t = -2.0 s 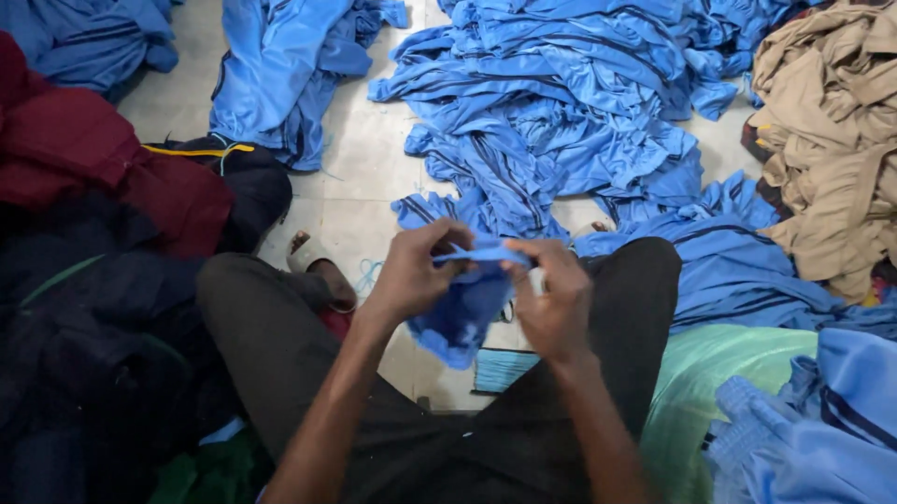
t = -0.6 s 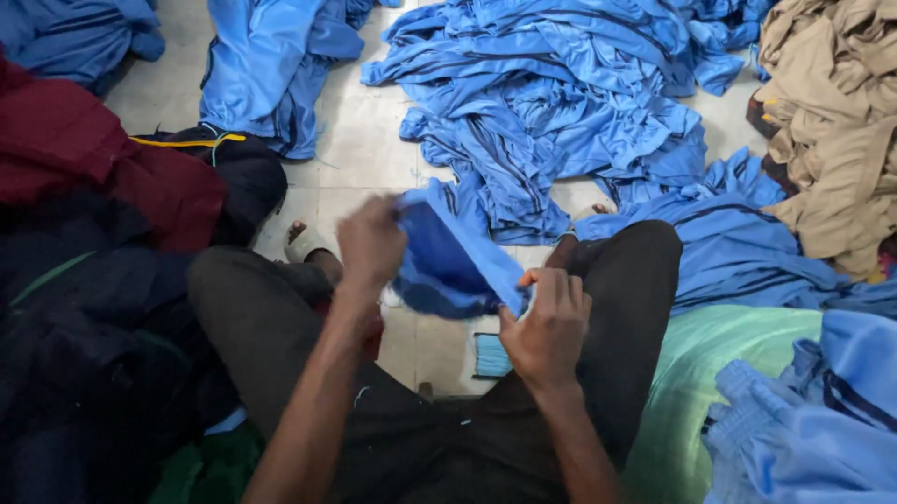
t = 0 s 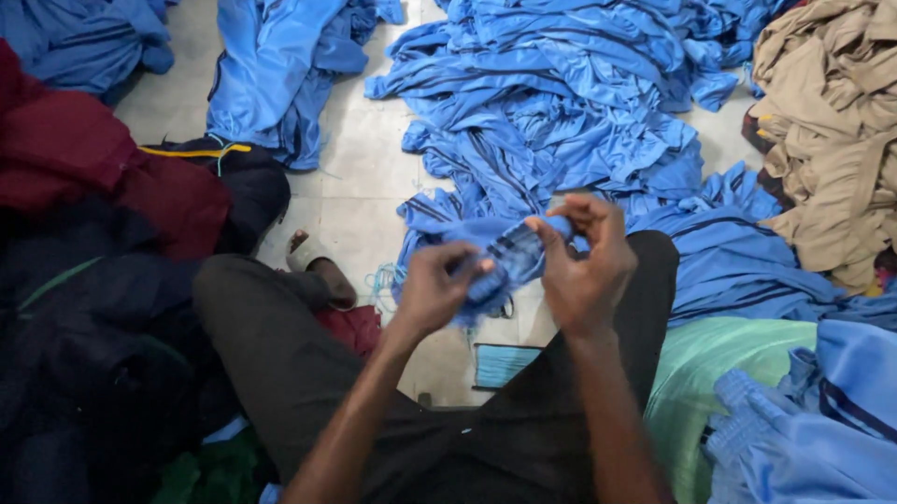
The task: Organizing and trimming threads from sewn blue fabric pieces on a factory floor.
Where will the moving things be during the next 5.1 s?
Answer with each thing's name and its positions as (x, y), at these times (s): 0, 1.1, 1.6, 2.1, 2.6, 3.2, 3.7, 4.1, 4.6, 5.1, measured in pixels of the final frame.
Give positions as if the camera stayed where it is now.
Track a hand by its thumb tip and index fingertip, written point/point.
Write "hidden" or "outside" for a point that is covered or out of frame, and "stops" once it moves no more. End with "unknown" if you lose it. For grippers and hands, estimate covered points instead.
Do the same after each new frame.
blue track pants with navy stripes: (493, 259) (505, 288) (497, 309) (496, 308) (474, 294) (460, 262) (411, 189) (411, 190) (380, 122) (406, 176)
light blue drawstring cord: (381, 284) (381, 284) (381, 284) (381, 284) (381, 284) (418, 273) (435, 268) (450, 266) (390, 243) (401, 260)
left hand: (485, 254)/(488, 265) (490, 255)/(503, 250) (491, 268)/(481, 298) (509, 323)/(501, 293) (478, 293)/(464, 237) (443, 218)/(435, 207) (334, 114)/(330, 108) (345, 117)/(341, 111) (340, 44)/(330, 36) (359, 90)/(356, 80)
right hand: (531, 219)/(562, 213) (522, 265)/(530, 256) (503, 242)/(515, 231) (501, 252)/(510, 252) (485, 276)/(499, 266) (439, 307)/(451, 324) (496, 365)/(505, 379) (517, 253)/(504, 273) (430, 235)/(436, 232) (403, 261)/(409, 279)

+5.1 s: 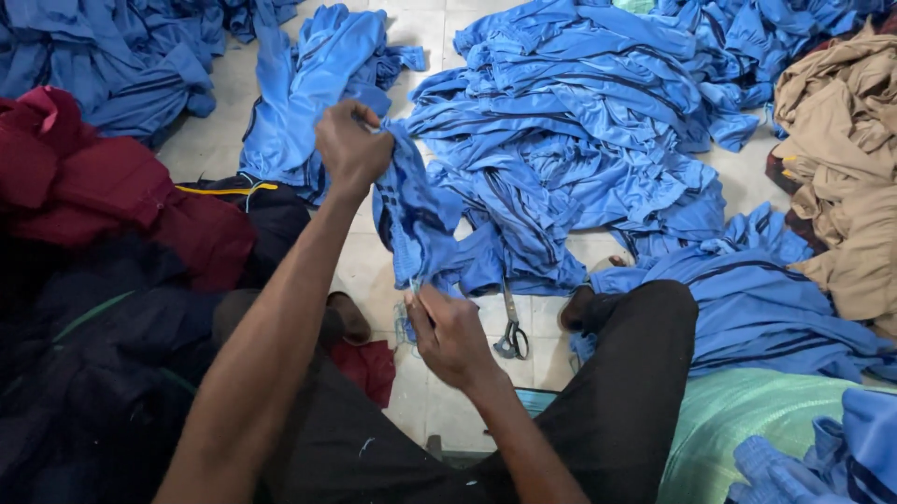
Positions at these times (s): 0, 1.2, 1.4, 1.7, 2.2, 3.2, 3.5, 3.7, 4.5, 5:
blue track pants with navy stripes: (418, 217) (504, 229) (481, 230) (440, 241) stops
black-handled scissors: (512, 329) (512, 329) (512, 329) (512, 329) (512, 329) (500, 344) (447, 323) (434, 311) (442, 289) (474, 278)
light blue drawstring cord: (412, 297) (462, 356) (462, 356) (462, 356) (433, 279) (453, 277) (449, 273) (400, 258) (431, 271) (437, 317)
left hand: (373, 140)/(370, 131) (455, 288)/(451, 277) (459, 263)/(456, 260) (412, 312)/(407, 314) (382, 273)/(377, 282) (437, 271)/(439, 272) (438, 266)/(436, 270) (428, 266)/(427, 267) (445, 274)/(443, 267) (467, 286)/(463, 296)
right hand: (408, 305)/(414, 322) (597, 159)/(599, 160) (525, 148)/(529, 138) (494, 253)/(497, 264) (518, 351)/(529, 352) (490, 364)/(492, 367) (439, 342)/(442, 355) (429, 330)/(432, 344) (447, 297)/(444, 320) (470, 303)/(476, 308)

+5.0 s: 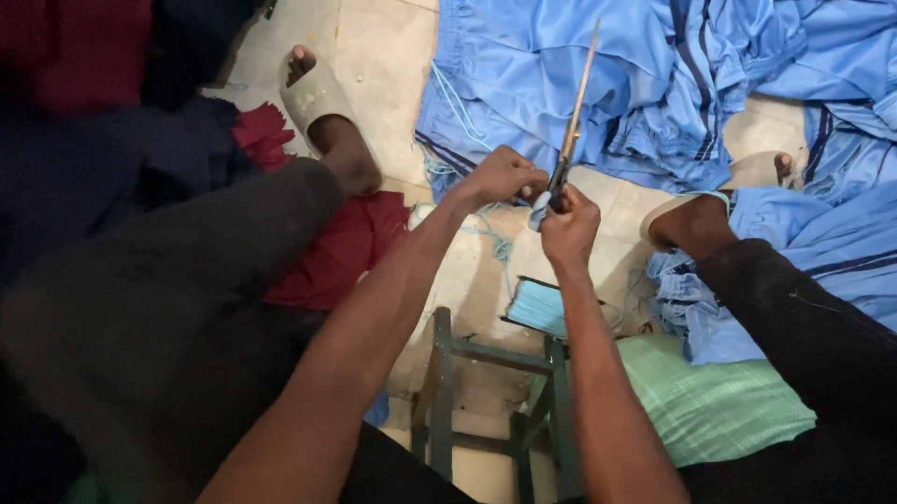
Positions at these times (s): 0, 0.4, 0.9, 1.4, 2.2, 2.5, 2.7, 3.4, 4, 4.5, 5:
blue track pants with navy stripes: (521, 77) (521, 77) (532, 70) (603, 30) outside outside outside (539, 173) outside outside outside
black-handled scissors: (565, 157) (611, 227) (592, 214) (585, 217) (588, 217) (573, 213) (554, 211) (554, 211) (554, 211) hidden hidden
light blue drawstring cord: (491, 213) (563, 204) (546, 195) (542, 193) (546, 190) (544, 185) (537, 178) (533, 284) outside hidden hidden
left hand: (553, 182)/(540, 191) (464, 73)/(413, 53) outside (569, 95)/(555, 93) (582, 105)/(569, 92) (581, 104)/(568, 94) (581, 105)/(570, 92) (624, 305)/(601, 274) outside outside outside
right hand: (543, 195)/(550, 209) (584, 245)/(594, 264) (554, 233)/(579, 241) (552, 227)/(575, 233) (591, 236)/(581, 239) (561, 241)/(558, 236) (558, 233)/(563, 228) (624, 148)/(612, 125) outside outside outside

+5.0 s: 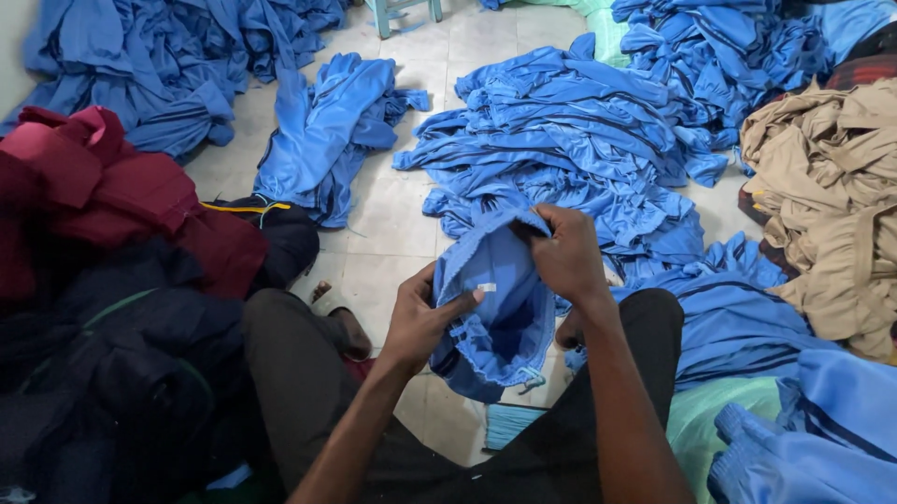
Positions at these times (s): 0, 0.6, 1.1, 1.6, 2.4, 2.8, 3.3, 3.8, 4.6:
blue track pants with navy stripes: (493, 305) (490, 313) (489, 316) (487, 320) (484, 320) (482, 320) stops
left hand: (485, 290)/(473, 265) (482, 301)/(474, 277) (478, 303)/(471, 280) (477, 308)/(468, 284) (474, 310)/(465, 289) (473, 311)/(463, 291) (471, 314)/(463, 292) stops
right hand: (515, 222)/(529, 250) (512, 236)/(522, 252) (508, 239)/(517, 255) (503, 242)/(512, 255) (498, 245)/(507, 260) (497, 247)/(507, 261) (495, 251)/(506, 265) stops

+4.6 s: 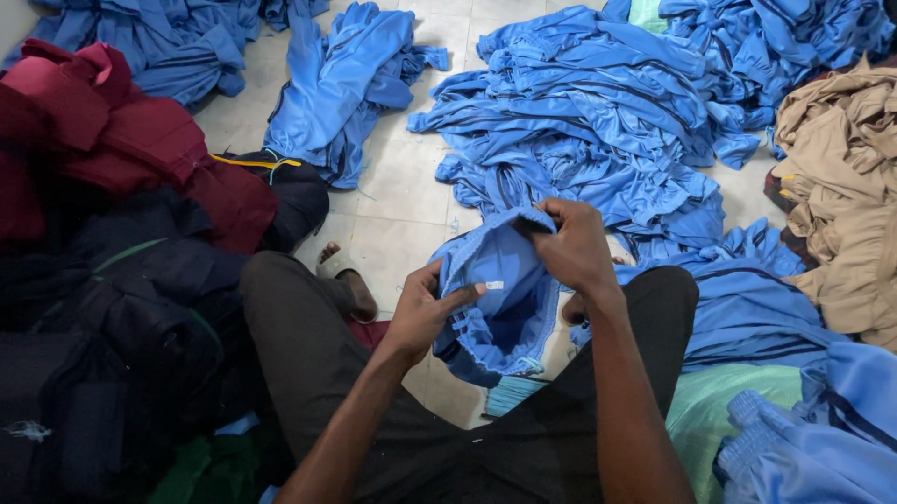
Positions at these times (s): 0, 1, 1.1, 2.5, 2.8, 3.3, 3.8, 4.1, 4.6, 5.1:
blue track pants with navy stripes: (496, 297) outside (875, 109) hidden hidden hidden hidden hidden hidden hidden
light blue drawstring cord: hidden hidden hidden (452, 312) (452, 312) (452, 312) (452, 312) (460, 293) (475, 254) (537, 231)
left hand: (487, 289)/(480, 263) (861, 157)/(893, 100) outside (451, 183)/(455, 183) (447, 189)/(451, 187) (449, 219)/(452, 216) (445, 215)/(451, 205) (450, 214)/(455, 209) (460, 227)/(462, 220) (479, 280)/(474, 281)
right hand: (518, 227)/(526, 235) outside outside (506, 323)/(510, 321) (465, 291)/(468, 290) (474, 247)/(477, 255) (471, 307)/(471, 312) (451, 319)/(448, 322) (488, 258)/(488, 258) (613, 183)/(611, 189)

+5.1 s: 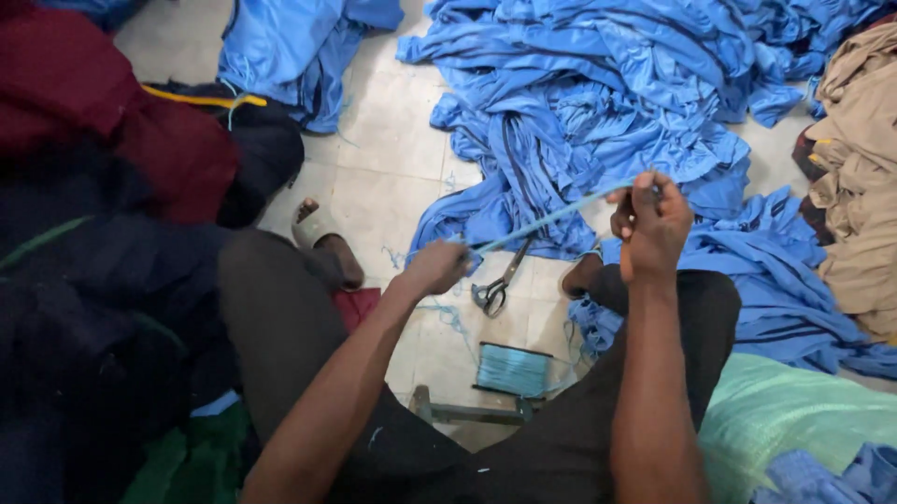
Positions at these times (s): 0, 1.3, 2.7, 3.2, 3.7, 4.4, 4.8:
light blue drawstring cord: (544, 221) (495, 240) (488, 224) (486, 228) (490, 200) (504, 204) (506, 189)
metal threading needle: hidden (515, 225) (495, 223) (492, 226) (569, 217) (553, 208) (549, 198)
blue track pants with navy stripes: (469, 217) (469, 217) (469, 217) (469, 217) (469, 217) (467, 228) (484, 205)
left hand: (471, 264)/(466, 264) (490, 247)/(498, 222) (481, 216)/(480, 211) (478, 219)/(473, 199) (419, 178)/(418, 175) (441, 246)/(445, 240) (477, 189)/(476, 179)
right hand: (643, 176)/(639, 182) (494, 241)/(502, 231) (500, 229)/(504, 222) (501, 234)/(501, 226) (564, 221)/(557, 215) (559, 218)/(548, 228) (555, 209)/(544, 214)

